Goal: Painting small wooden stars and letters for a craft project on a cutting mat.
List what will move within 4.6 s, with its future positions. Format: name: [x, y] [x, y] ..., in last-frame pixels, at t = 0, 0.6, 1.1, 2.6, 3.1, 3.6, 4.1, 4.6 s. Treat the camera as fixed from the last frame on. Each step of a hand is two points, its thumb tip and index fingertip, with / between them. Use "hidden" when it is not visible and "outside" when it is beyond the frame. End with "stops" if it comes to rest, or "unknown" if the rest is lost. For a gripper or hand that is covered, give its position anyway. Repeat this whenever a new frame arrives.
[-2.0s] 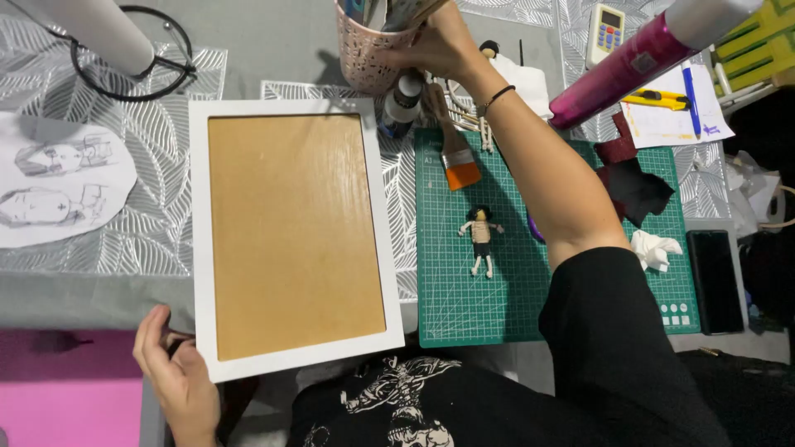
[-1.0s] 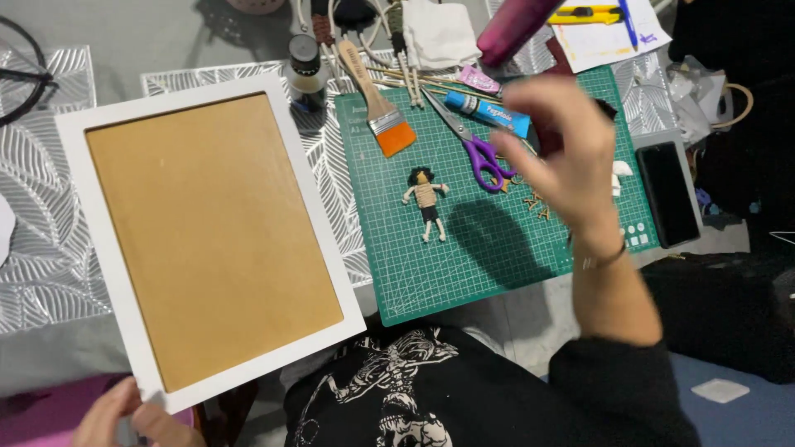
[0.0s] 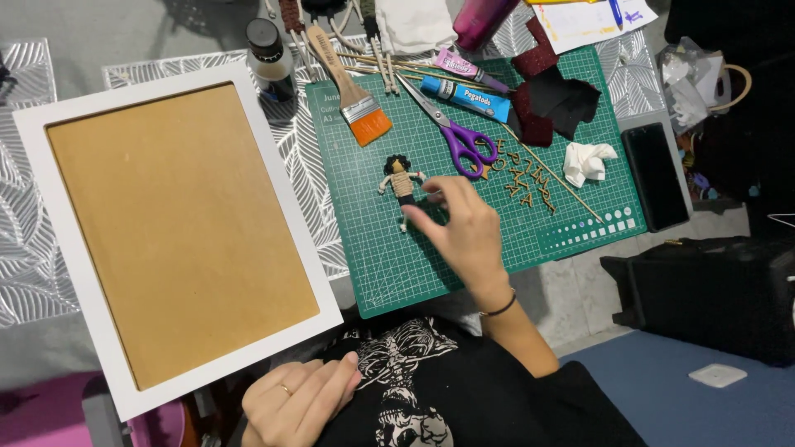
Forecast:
small doll with curly black hair, beige top and black shorts: [402, 186] [405, 187] [441, 214] [464, 240] [470, 244] [470, 247] [437, 221] [416, 198]
left hand: [357, 366]/[351, 357] [359, 361]/[353, 352] [390, 295]/[377, 267] [414, 351]/[403, 335] [413, 353]/[402, 337] [413, 354]/[402, 338] [415, 357]/[405, 342] [413, 347]/[398, 333]
right hand: [405, 210]/[425, 191] [408, 199]/[415, 191] [455, 234]/[435, 210] [493, 265]/[495, 235] [496, 272]/[496, 238] [494, 270]/[495, 240] [454, 241]/[470, 220] [422, 209]/[435, 209]

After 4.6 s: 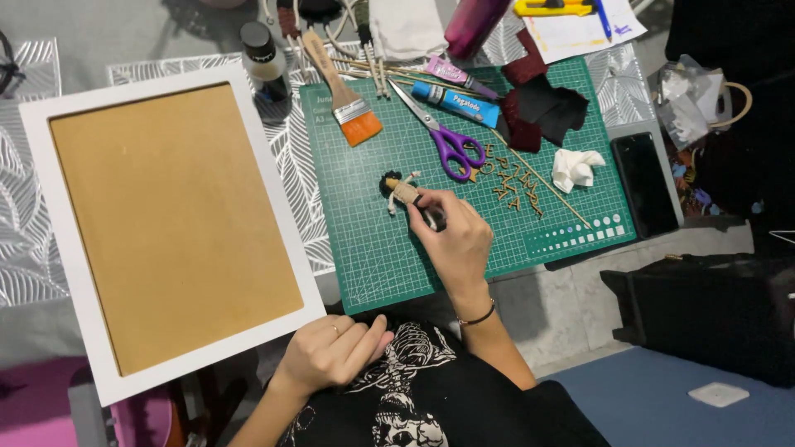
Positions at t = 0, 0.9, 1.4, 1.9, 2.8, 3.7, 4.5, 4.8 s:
small doll with curly black hair, beige top and black shorts: [405, 194] [406, 205] [406, 205] [406, 205] [406, 205] [403, 204] [415, 200] [415, 210]
magenta aerosol spray can: [477, 25] [477, 25] [486, 4] outside [506, 84] [571, 242] [592, 282] [612, 296]
translucent gray spray can cap: hidden hidden hidden outside hidden [468, 34] stops
left hand: [394, 334]/[381, 320] [393, 229]/[364, 200] [449, 167]/[439, 114] [519, 5]/outside [507, 104]/[495, 59] [421, 213]/[362, 196] [426, 220]/[409, 200] [424, 231]/[410, 210]
right hand: [409, 203]/[421, 202] [417, 212]/[444, 181] unknown

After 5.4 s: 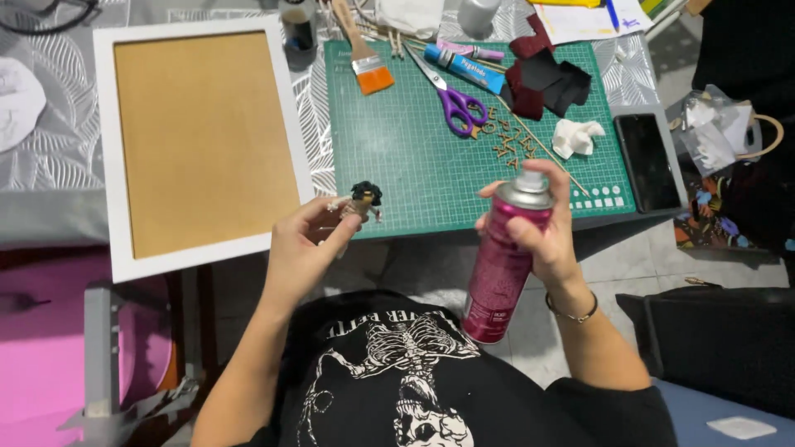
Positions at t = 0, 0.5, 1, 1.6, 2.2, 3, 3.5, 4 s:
small doll with curly black hair, beige top and black shorts: [358, 206] [326, 275] [296, 303] [260, 338] [214, 279] [196, 272] [243, 309] [252, 306]
magenta aerosol spray can: [507, 261] [434, 342] [406, 324] [340, 339] [313, 305] [335, 311] [349, 326] [342, 324]
left hand: [361, 221]/[353, 203] [331, 288]/[322, 269] [293, 319]/[286, 303] [258, 350]/[248, 337] [213, 291]/[211, 275] [195, 285]/[194, 265] [240, 324]/[237, 307] [252, 324]/[244, 305]
right hand: [508, 226]/[530, 162] [460, 288]/[444, 246] [384, 325]/[391, 270] [321, 353]/[306, 310] [281, 307]/[267, 256] [318, 280]/[323, 223] [334, 315]/[343, 256] [317, 336]/[315, 271]

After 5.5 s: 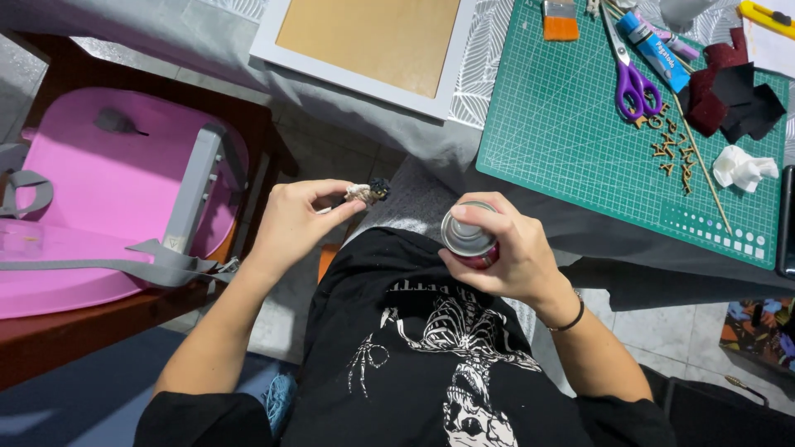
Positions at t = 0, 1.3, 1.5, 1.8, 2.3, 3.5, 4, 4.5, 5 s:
small doll with curly black hair, beige top and black shorts: [363, 194] [351, 200] [351, 201] [350, 202] [353, 209] [363, 205] [358, 210] stops
magenta aerosol spray can: [472, 241] [475, 249] [480, 249] [484, 250] [488, 246] [476, 241] stops
left hand: [362, 207]/[358, 188] [341, 193]/[348, 204] [337, 205]/[349, 206] [331, 205]/[351, 205] [349, 206]/[348, 203] [359, 204]/[368, 209] [355, 209]/[374, 211] [351, 209]/[370, 217] [361, 204]/[366, 207]
right hand: [442, 251]/[454, 211] [448, 259]/[455, 222] [451, 258]/[464, 219] [451, 266]/[465, 227] [454, 260]/[472, 217] [446, 250]/[461, 209] [445, 258]/[460, 219] [444, 260]/[463, 220] [442, 252]/[459, 212]

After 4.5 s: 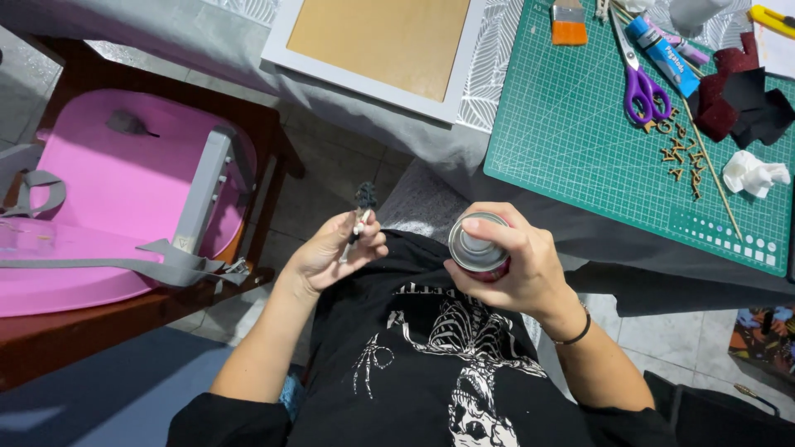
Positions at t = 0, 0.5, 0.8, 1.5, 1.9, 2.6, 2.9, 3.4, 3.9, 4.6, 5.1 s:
small doll with curly black hair, beige top and black shorts: [360, 217] [362, 211] [359, 204] [362, 205] [356, 207] [357, 210] [348, 216] [349, 215] [346, 211] [358, 203] [360, 201]
magenta aerosol spray can: [479, 251] [476, 247] [464, 245] [481, 246] [462, 252] [471, 248] [474, 259] [479, 269] [489, 269] [533, 277] [560, 299]
left hand: [355, 211]/[374, 219] [365, 206]/[370, 209] [365, 213]/[351, 202] [361, 211]/[351, 200] [359, 209]/[355, 203] [352, 213]/[351, 209] [339, 212]/[349, 217] [334, 209]/[347, 216] [336, 208]/[345, 211] [364, 205]/[360, 197] [358, 210]/[357, 196]
right hand: [447, 263]/[467, 223] [445, 255]/[462, 215] [437, 254]/[448, 217] [451, 255]/[467, 214] [434, 262]/[444, 223] [442, 260]/[453, 216] [445, 271]/[456, 231] [450, 284]/[462, 248] [454, 286]/[478, 251] [505, 274]/[605, 229] [538, 303]/[647, 273]

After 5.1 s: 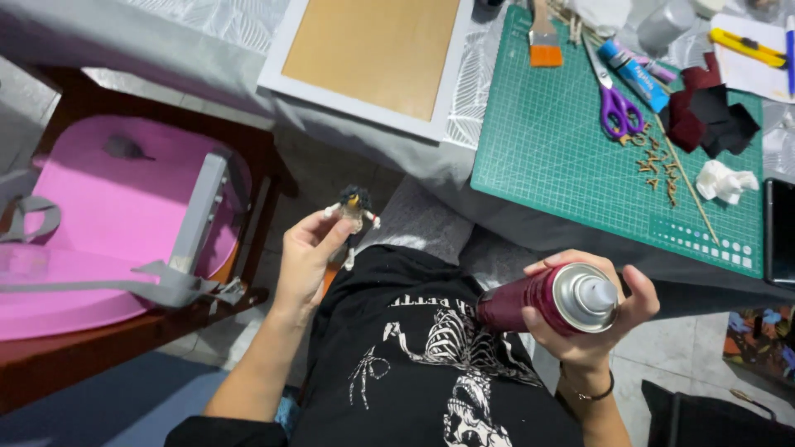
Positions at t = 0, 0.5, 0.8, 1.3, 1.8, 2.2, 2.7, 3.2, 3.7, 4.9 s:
small doll with curly black hair, beige top and black shorts: [352, 216] [387, 166] [367, 148] [525, 53] [536, 59] stops
magenta aerosol spray can: [544, 302] [600, 275] [676, 270] [716, 248] [732, 200] [737, 210] [699, 155] [509, 144] [485, 168] [563, 208]
translucent gray spray can cap: [665, 27] [665, 27] [665, 27] [665, 27] [665, 27] [665, 27] [665, 27] [665, 27] [668, 8] [606, 214]
left hand: [350, 225]/[349, 211] [386, 174]/[386, 157] [366, 157]/[364, 147] [522, 58]/[515, 63] [541, 62]/[528, 64] [521, 42]/[491, 18] [622, 163]/[615, 122] [528, 166]/[514, 146] [504, 192]/[495, 160] [554, 243]/[559, 192]
right hand: [525, 307]/[621, 273] [577, 289]/[694, 254] [665, 283]/outside [685, 261]/outside [699, 221]/outside [722, 230]/outside [749, 167]/outside [719, 74]/[747, 39] outside [640, 204]/[628, 157]

